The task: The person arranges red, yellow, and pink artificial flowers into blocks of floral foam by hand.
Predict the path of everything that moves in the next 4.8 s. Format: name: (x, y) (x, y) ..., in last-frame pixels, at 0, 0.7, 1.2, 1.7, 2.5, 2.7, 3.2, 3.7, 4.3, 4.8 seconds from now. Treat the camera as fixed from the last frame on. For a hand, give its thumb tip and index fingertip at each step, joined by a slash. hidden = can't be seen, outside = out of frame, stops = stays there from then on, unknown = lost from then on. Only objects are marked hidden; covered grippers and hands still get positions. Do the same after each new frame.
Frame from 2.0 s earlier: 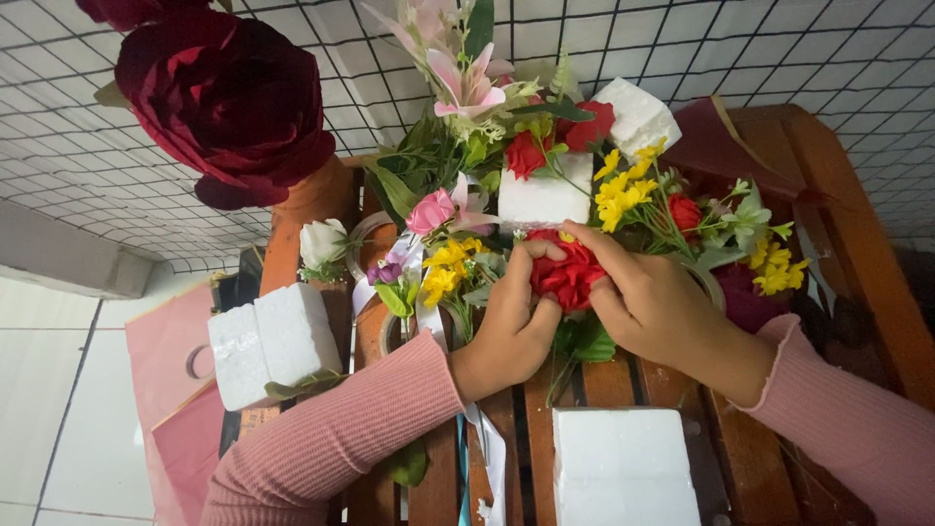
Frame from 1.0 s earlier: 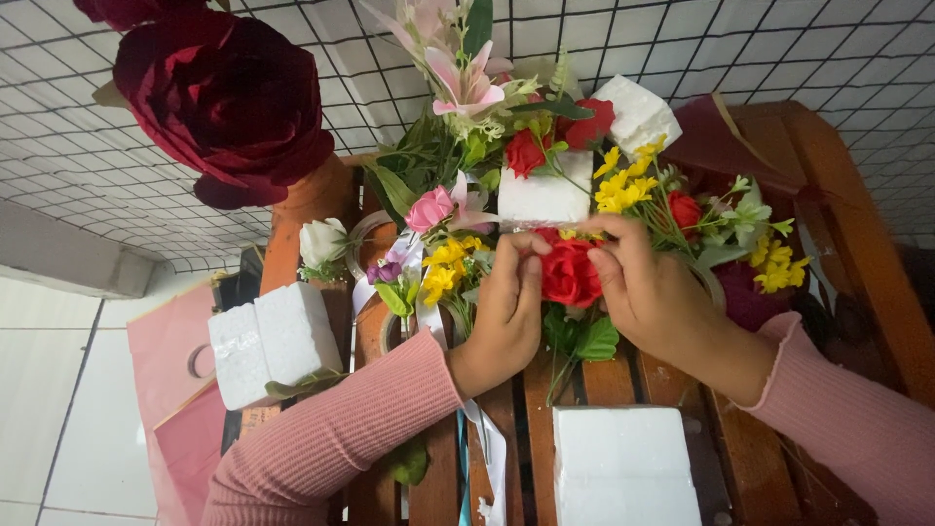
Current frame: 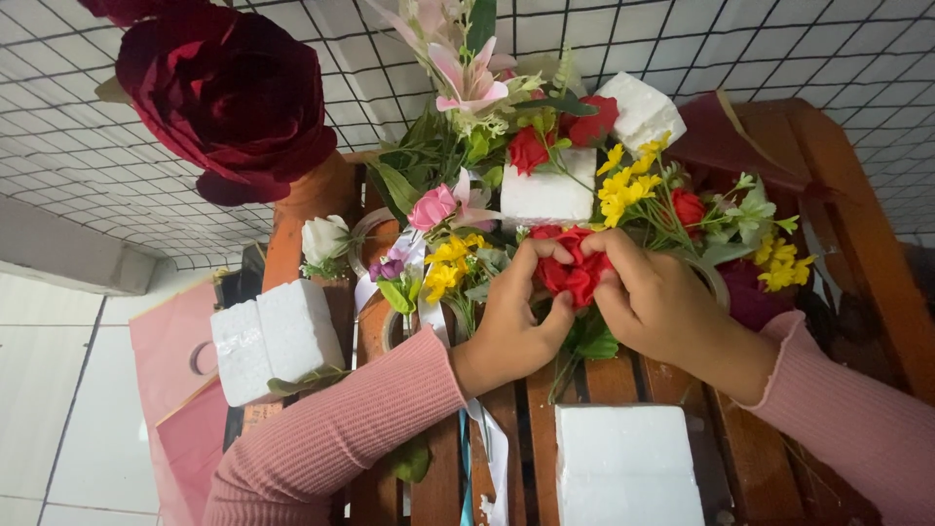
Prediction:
left hand: (563, 289)/(567, 262) (545, 283)/(561, 258) (550, 273)/(566, 267) (537, 280)/(560, 263) (536, 280)/(555, 230) (547, 285)/(560, 233) (561, 280)/(576, 246) (564, 275)/(585, 254) (581, 308)/(580, 231) (576, 300)/(575, 250)
right hand: (607, 272)/(590, 254) (613, 273)/(589, 261) (584, 277)/(599, 292) (621, 273)/(593, 260) (603, 272)/(578, 223) (598, 280)/(576, 233) (602, 243)/(599, 266) (595, 263)/(596, 263) (592, 272)/(578, 240) (586, 254)/(611, 300)

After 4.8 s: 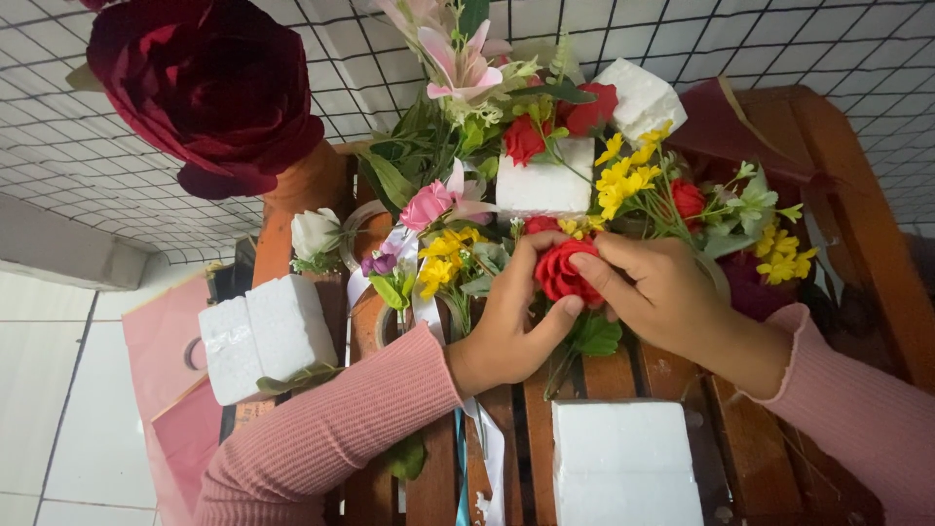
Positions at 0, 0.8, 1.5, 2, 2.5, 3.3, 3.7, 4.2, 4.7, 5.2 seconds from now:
left hand: (573, 293)/(572, 242) (540, 276)/(562, 242) (551, 274)/(566, 259) (540, 268)/(560, 260) (536, 280)/(554, 265) (542, 257)/(572, 243) (533, 259)/(577, 243) (549, 270)/(574, 229) (553, 268)/(572, 228) (551, 272)/(576, 256)
right hand: (584, 246)/(609, 293) (581, 268)/(557, 236) (575, 253)/(580, 271) (579, 265)/(586, 260) (583, 251)/(578, 259) (581, 259)/(583, 256) (593, 242)/(584, 247) (594, 255)/(580, 223) (586, 291)/(567, 272) (590, 290)/(584, 295)

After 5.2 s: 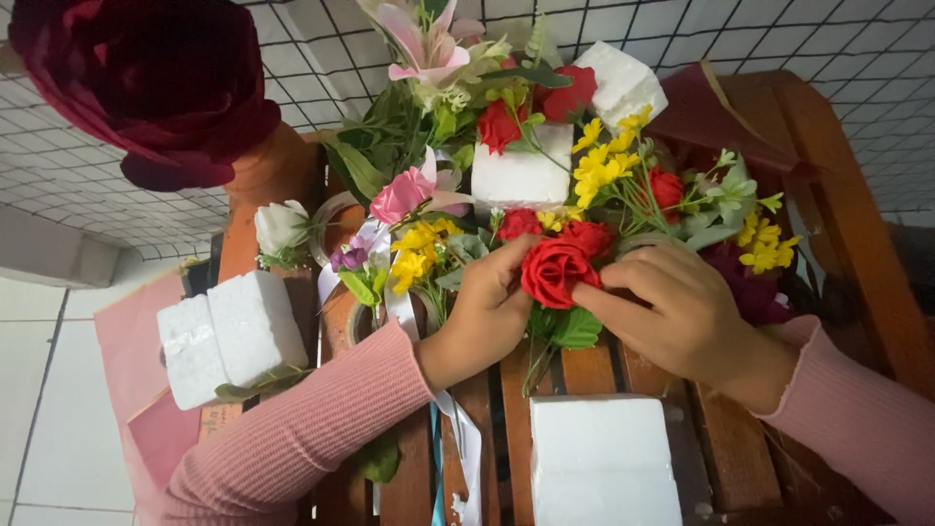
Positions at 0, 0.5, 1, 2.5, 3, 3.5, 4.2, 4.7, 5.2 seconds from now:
red artificial rose: (558, 273) (573, 278) (568, 281) (582, 273) (588, 283) (574, 270) (571, 277) (566, 280) (567, 284)
left hand: (542, 266)/(567, 249) (550, 277)/(570, 257) (553, 279)/(570, 257) (565, 273)/(581, 251) (568, 276)/(588, 270) (556, 266)/(572, 259) (550, 269)/(571, 260) (550, 275)/(577, 267) (555, 277)/(580, 272)
right hand: (582, 285)/(577, 290) (562, 299)/(569, 275) (579, 297)/(572, 304) (583, 295)/(583, 282) (579, 295)/(586, 291) (594, 317)/(592, 331) (591, 296)/(589, 310) (604, 275)/(592, 280) (598, 280)/(582, 280)

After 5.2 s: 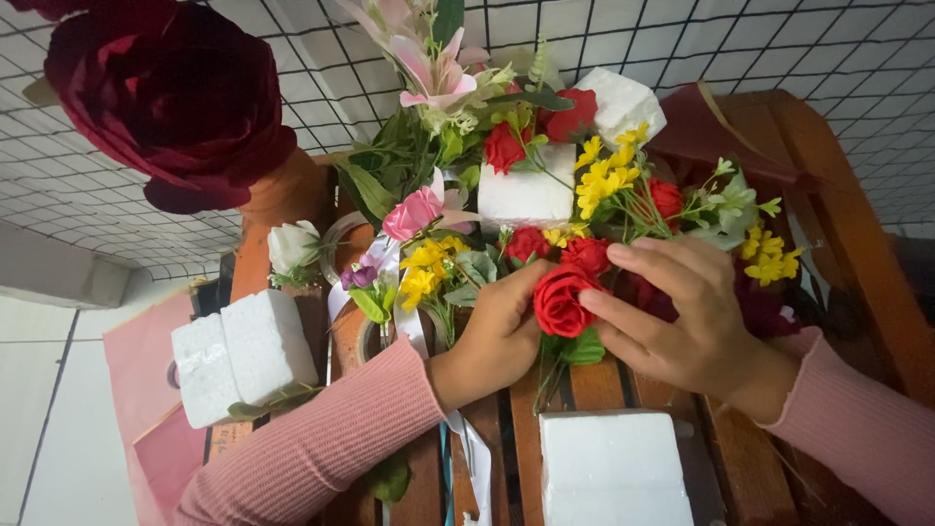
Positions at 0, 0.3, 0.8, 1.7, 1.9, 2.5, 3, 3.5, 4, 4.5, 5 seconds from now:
red artificial rose: (567, 301) (567, 300) (574, 302) (573, 302) (576, 297) (569, 296) (585, 313) (572, 295) (567, 295) (571, 308) (565, 304)
right hand: (597, 297)/(581, 296) (596, 301)/(589, 312) (590, 313)/(586, 320) (571, 323)/(577, 336) (589, 332)/(595, 346) (578, 320)/(556, 334) (577, 320)/(570, 320) (582, 322)/(553, 339) (606, 294)/(598, 305) (601, 290)/(572, 297) (599, 298)/(576, 275)

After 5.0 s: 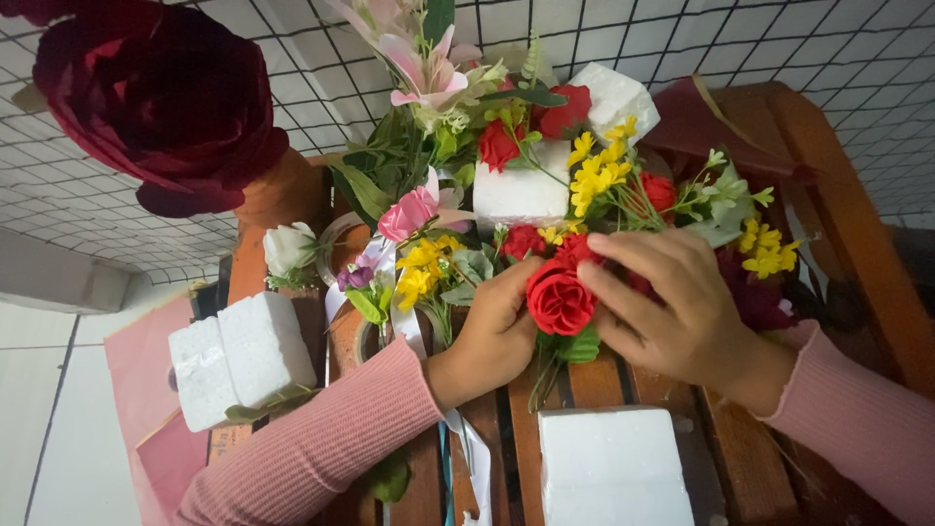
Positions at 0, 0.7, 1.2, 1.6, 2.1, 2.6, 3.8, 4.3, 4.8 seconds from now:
red artificial rose: (561, 298) (562, 292) (543, 280) (562, 287) (556, 284) (556, 283) (567, 295) (567, 292) (559, 287)
left hand: (547, 286)/(573, 290) (544, 282)/(570, 290) (541, 277)/(567, 265) (551, 282)/(569, 276) (551, 282)/(572, 270) (544, 279)/(573, 264) (547, 287)/(574, 290) (545, 291)/(571, 285) (545, 283)/(575, 268)
right hand: (595, 292)/(570, 269) (593, 289)/(573, 252) (570, 305)/(540, 315) (585, 300)/(546, 304) (585, 313)/(549, 322) (605, 292)/(588, 286) (603, 286)/(585, 277) (575, 306)/(568, 310) (577, 318)/(577, 321)

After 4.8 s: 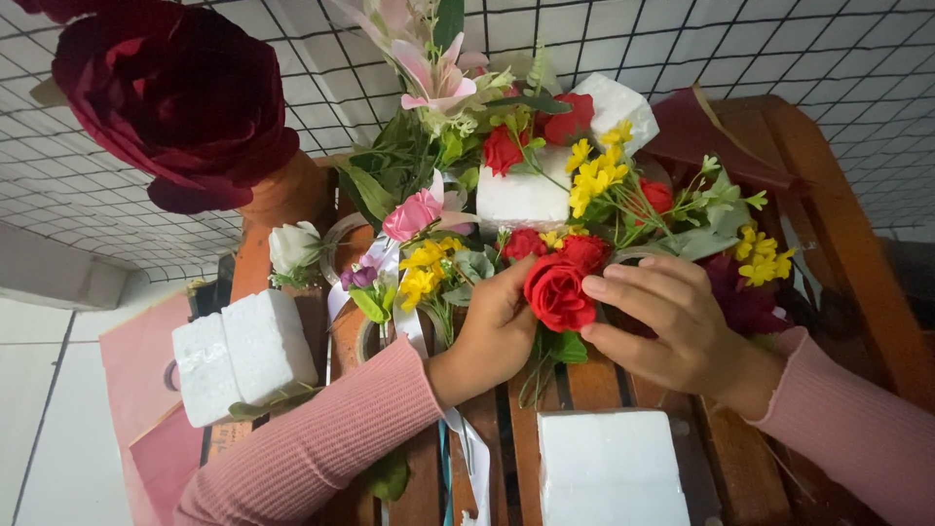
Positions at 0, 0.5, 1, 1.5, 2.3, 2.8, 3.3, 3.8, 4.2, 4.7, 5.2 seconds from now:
red artificial rose: (560, 292) (560, 297) (564, 296) (566, 294) (561, 293) (560, 293) (559, 296) (564, 308) (565, 309) (562, 311) (579, 312)
left hand: (546, 288)/(576, 274) (551, 291)/(571, 301) (546, 290)/(574, 293) (549, 292)/(575, 288) (553, 288)/(572, 289) (550, 287)/(574, 283) (546, 290)/(575, 285) (552, 302)/(576, 302) stops
right hand: (578, 322)/(577, 326) (584, 290)/(582, 274) (576, 306)/(572, 309) (579, 324)/(569, 317) (593, 322)/(561, 326) (603, 297)/(600, 296) (592, 308)/(584, 315) (591, 310)/(580, 322) (597, 301)/(600, 305) (574, 325)/(571, 338) (573, 328)/(561, 322)

